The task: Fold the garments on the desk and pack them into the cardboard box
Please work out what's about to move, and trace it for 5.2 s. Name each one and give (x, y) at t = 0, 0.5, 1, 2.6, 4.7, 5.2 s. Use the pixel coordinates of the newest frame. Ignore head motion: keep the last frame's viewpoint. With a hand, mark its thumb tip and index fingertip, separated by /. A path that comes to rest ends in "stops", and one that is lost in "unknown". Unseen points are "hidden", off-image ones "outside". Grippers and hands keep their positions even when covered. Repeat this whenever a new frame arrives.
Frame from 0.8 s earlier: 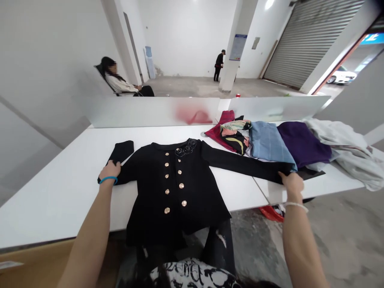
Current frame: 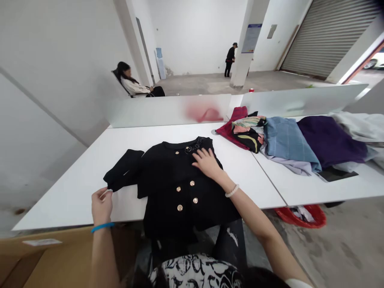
black jacket with gold buttons: (185, 184) (186, 185) (186, 185) (194, 185) (157, 181) (161, 182)
left hand: (111, 191)/(106, 191) (154, 183)/(152, 177) (172, 200)/(172, 188) (89, 185)/(86, 192) (148, 166)/(148, 158) (199, 149)/(196, 143)
right hand: (192, 166)/(191, 157) (220, 157)/(219, 150) (207, 150)/(211, 143) (217, 154)/(222, 149) (294, 170)/(292, 167) (252, 184)/(254, 177)

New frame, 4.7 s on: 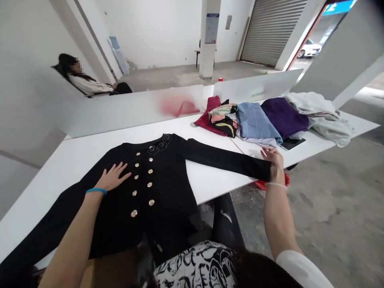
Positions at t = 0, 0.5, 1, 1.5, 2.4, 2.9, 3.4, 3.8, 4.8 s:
black jacket with gold buttons: (143, 186) (148, 185) (155, 178) (158, 175) (159, 177) (159, 176) (161, 168) (166, 175) (167, 177)
left hand: (128, 173)/(126, 164) (181, 143)/(177, 138) (156, 147)/(159, 145) (147, 153)/(150, 149) (149, 151)/(149, 147) (173, 151)/(172, 145) (218, 166)/(218, 148) (201, 107)/(200, 108) (139, 161)/(131, 154)
right hand: (264, 145)/(262, 143) (234, 165)/(235, 159) (219, 168)/(217, 161) (209, 192)/(201, 182) (192, 202)/(185, 193) (246, 171)/(245, 165) (253, 153)/(254, 149) (202, 151)/(195, 142) unknown

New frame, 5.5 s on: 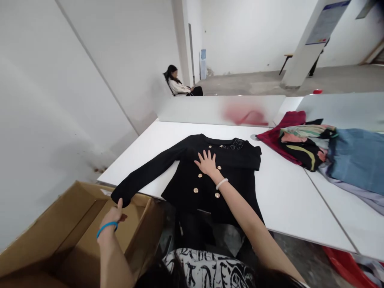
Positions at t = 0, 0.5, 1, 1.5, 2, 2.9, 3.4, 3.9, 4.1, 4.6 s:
black jacket with gold buttons: (208, 178) (216, 179) (215, 181) (217, 180) (214, 180) (218, 178) stops
left hand: (123, 198)/(125, 205) (119, 161)/(102, 156) (222, 182)/(227, 180) unknown
right hand: (195, 160)/(199, 152) (202, 160)/(204, 154) (221, 150)/(218, 149) (221, 125)/(212, 114) (258, 157)/(251, 148) (244, 156)/(247, 149) (279, 213)/(278, 209) (294, 224)/(285, 218) (295, 240)/(295, 228) (267, 231)/(252, 213)

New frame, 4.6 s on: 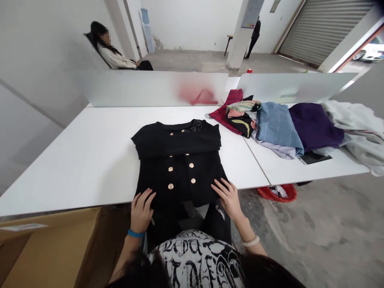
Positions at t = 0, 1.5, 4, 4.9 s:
black jacket with gold buttons: (181, 165) (181, 155) (161, 171) (159, 171)
left hand: (148, 205)/(157, 192) (170, 157)/(167, 147) (128, 163)/(126, 157) (174, 164)/(178, 161)
right hand: (223, 195)/(211, 186) (199, 149)/(200, 143) (150, 193)/(151, 173) (155, 199)/(157, 180)

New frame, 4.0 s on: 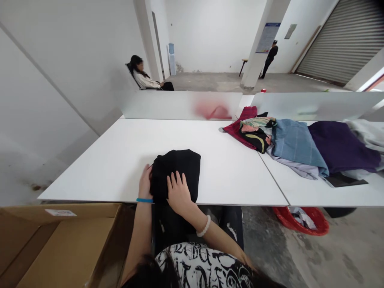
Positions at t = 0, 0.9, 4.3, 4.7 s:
black jacket with gold buttons: (176, 176) (176, 174) hidden (46, 283)
left hand: (151, 165)/(149, 160) (190, 169)/(193, 168) unknown
right hand: (166, 195)/(168, 176) (170, 200)/(173, 183) (146, 195)/(143, 191) (146, 195)/(145, 192)

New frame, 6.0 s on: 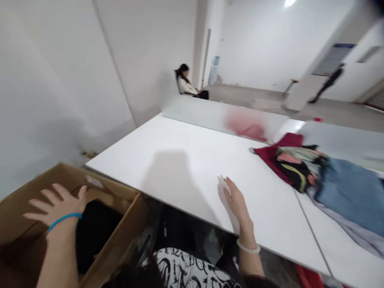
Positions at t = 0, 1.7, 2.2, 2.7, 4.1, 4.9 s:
black floral shirt: (297, 168) (248, 179) (240, 188) (229, 183) (219, 186) (244, 184)
left hand: (92, 188)/(61, 181) (221, 205)/(214, 184) (193, 164)/(194, 162) (210, 173)/(208, 158) (203, 169)/(201, 159) (197, 157)/(198, 147)
right hand: (224, 189)/(222, 180) (278, 158)/(272, 142) (297, 180)/(292, 181) (271, 180)/(276, 167) (244, 171)/(236, 165) (277, 172)/(283, 172)

